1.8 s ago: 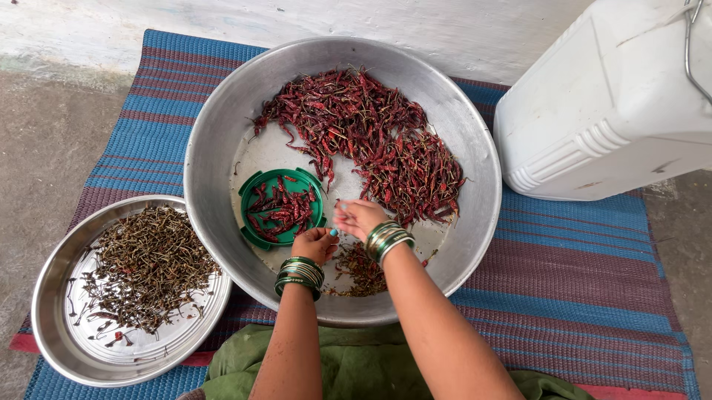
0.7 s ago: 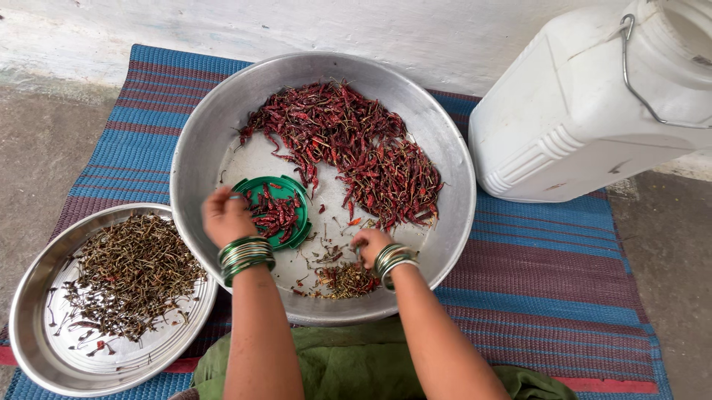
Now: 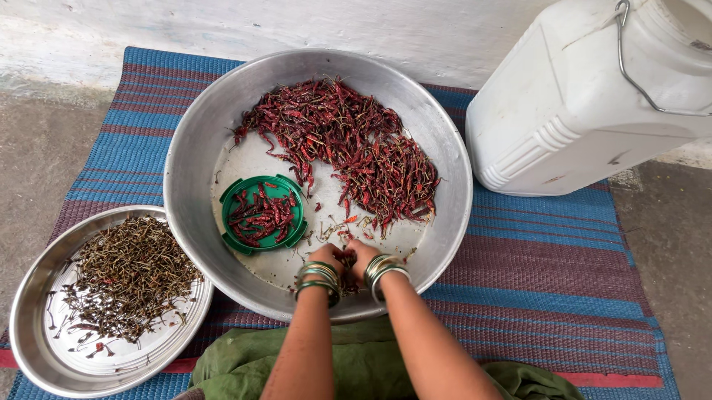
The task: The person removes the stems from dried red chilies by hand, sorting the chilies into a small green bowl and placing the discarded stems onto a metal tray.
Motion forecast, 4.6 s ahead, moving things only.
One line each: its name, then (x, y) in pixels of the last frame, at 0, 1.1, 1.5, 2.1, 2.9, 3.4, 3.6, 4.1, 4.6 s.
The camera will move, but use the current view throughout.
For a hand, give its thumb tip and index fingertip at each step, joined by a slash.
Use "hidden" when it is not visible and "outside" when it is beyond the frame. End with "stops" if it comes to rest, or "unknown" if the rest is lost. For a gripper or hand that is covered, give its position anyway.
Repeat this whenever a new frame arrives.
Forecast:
small heap of chili bits and stems: (348, 272) (341, 266) (337, 261) (332, 264) stops
left hand: (346, 259)/(340, 253) (324, 252)/(327, 225) (321, 255)/(320, 248) (333, 235)/(334, 233) (329, 232)/(330, 232) (336, 233)/(335, 230) (336, 235)/(338, 237) (335, 234)/(335, 241) (331, 232)/(331, 241)
right hand: (350, 274)/(350, 251) (348, 247)/(332, 228) (346, 239)/(341, 236) (344, 240)/(341, 239) (346, 237)/(343, 233) (348, 236)/(344, 234) (346, 233)/(344, 231) (349, 234)/(345, 232) (338, 238)/(337, 235)

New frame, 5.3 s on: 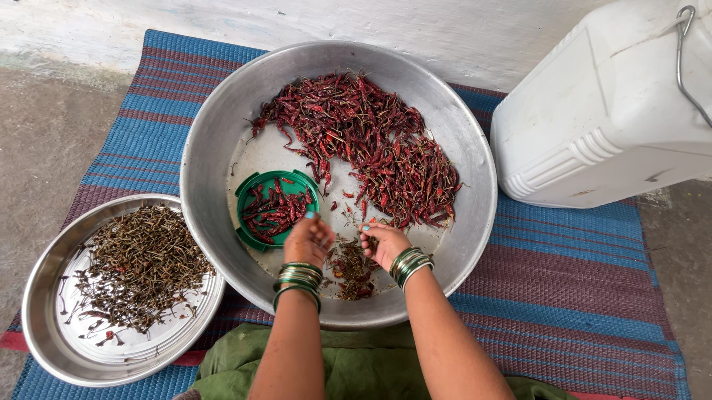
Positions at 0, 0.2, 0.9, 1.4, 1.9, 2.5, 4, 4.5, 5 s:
small red chili pieces: (322, 239) (292, 224) hidden hidden hidden hidden hidden hidden hidden
small dried red chili: hidden hidden hidden hidden hidden (352, 241) (348, 204) (352, 192) (344, 199)
left hand: (319, 217)/(320, 224) (274, 216)/(286, 212) (332, 236)/(330, 232) (337, 261)/(333, 253) (341, 250)/(337, 245) (348, 239)/(350, 240) (337, 195)/(343, 198) (345, 191)/(348, 193) (337, 196)/(338, 204)
right hand: (365, 228)/(361, 228) (357, 216)/(350, 215) (369, 229)/(364, 221) (382, 242)/(382, 229) (361, 252)/(354, 245) (357, 241)/(355, 237) (356, 198)/(353, 193) (358, 189)/(354, 187) (349, 200)/(348, 198)

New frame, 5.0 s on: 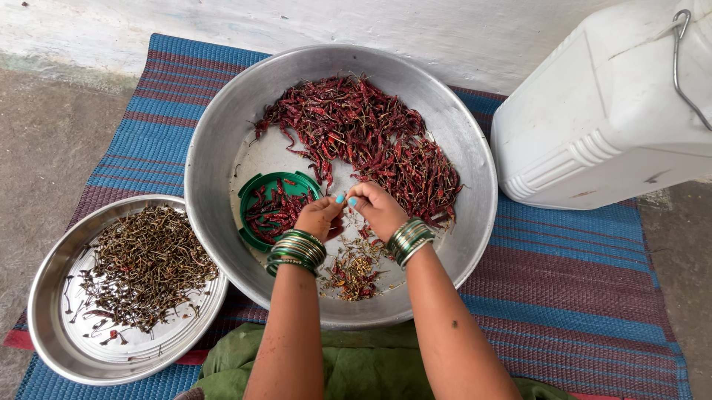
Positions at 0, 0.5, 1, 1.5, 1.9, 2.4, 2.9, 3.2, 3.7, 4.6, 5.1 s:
small dried red chili: (346, 200) (307, 200) hidden hidden hidden hidden hidden hidden hidden hidden hidden
bunch of chili stems: hidden hidden hidden hidden hidden hidden hidden hidden (335, 253) (256, 204) (111, 268)
left hand: (339, 197)/(340, 205) (238, 184)/(237, 184) (168, 230)/(130, 234) (338, 263)/(332, 252) (320, 260)/(317, 256) (331, 257)/(337, 246) (323, 256)/(324, 252) (326, 236)/(323, 231) (326, 229)/(337, 234) (238, 193)/(242, 189) (120, 246)/(104, 278)
right hand: (351, 200)/(350, 199) (314, 198)/(302, 189) (375, 244)/(371, 235) (366, 270)/(349, 235) (358, 274)/(345, 241) (355, 252)/(346, 236) (348, 268)/(334, 250) (350, 257)/(341, 255) (340, 242)/(335, 235) (361, 257)/(353, 250) (358, 241)/(356, 237)

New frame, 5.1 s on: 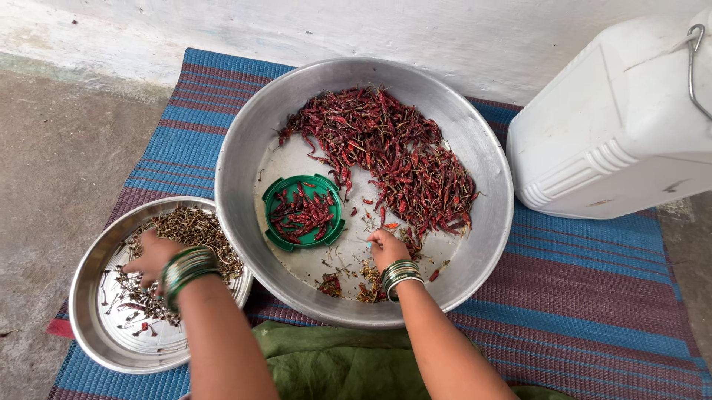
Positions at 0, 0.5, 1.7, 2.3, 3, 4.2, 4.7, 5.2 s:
left hand: (149, 242)/(134, 272) (348, 210)/(342, 213) (249, 182)/(250, 188) (224, 203)/(212, 193) (337, 247)/(339, 245) (357, 260)/(358, 253) (370, 255)/(367, 248) (369, 255)/(374, 248)
right hand: (370, 245)/(369, 241) (358, 213)/(354, 207) (312, 198)/(307, 183) (402, 228)/(396, 225) (408, 237)/(396, 226) (397, 271)/(392, 259) (382, 259)/(378, 249) (383, 249)/(381, 247)

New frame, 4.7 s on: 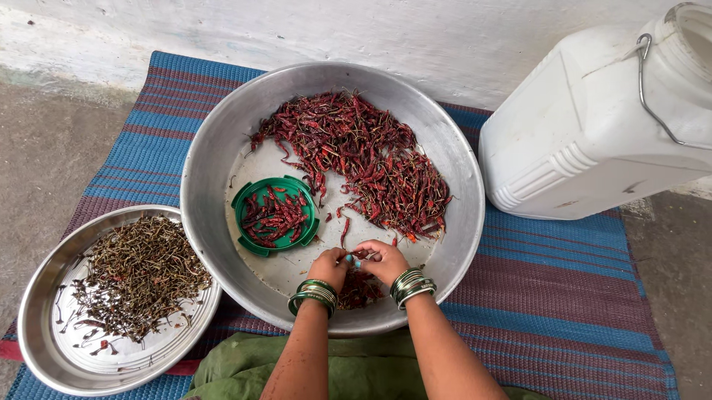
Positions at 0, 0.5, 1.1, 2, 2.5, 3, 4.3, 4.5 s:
handful of dried red chilies: (358, 256) (356, 255) (325, 257) (340, 268) (347, 255) (338, 243) (342, 258) (338, 257)
left hand: (348, 259)/(345, 252) (347, 259)/(352, 252) (318, 240)/(321, 243) (337, 251)/(345, 251) (347, 250)/(348, 253) (326, 230)/(329, 234) (340, 252)/(338, 257) (332, 249)/(336, 249)
right hand: (361, 263)/(356, 254) (362, 253)/(359, 251) (362, 264)/(358, 261) (370, 253)/(359, 239) (358, 255)/(353, 248) (373, 220)/(371, 216) (349, 256)/(349, 251) (344, 253)/(343, 248)

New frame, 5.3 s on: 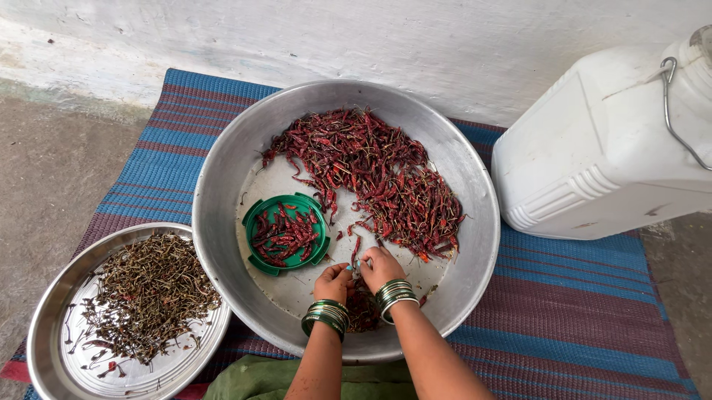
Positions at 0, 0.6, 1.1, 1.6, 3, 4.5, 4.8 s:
handful of dried red chilies: (353, 272) (347, 273) (345, 277) (354, 272) (351, 265) (324, 275) (289, 248)
left hand: (348, 268)/(348, 265) (343, 261)/(342, 263) (340, 264)/(343, 265) (349, 266)/(350, 270) (337, 251)/(342, 258) (314, 257)/(319, 269) (273, 235)/(285, 252)
right hand: (364, 265)/(369, 262) (358, 264)/(357, 258) (371, 278)/(373, 270) (363, 275)/(363, 268) (352, 254)/(347, 252) (385, 253)/(384, 258) (361, 267)/(363, 268)

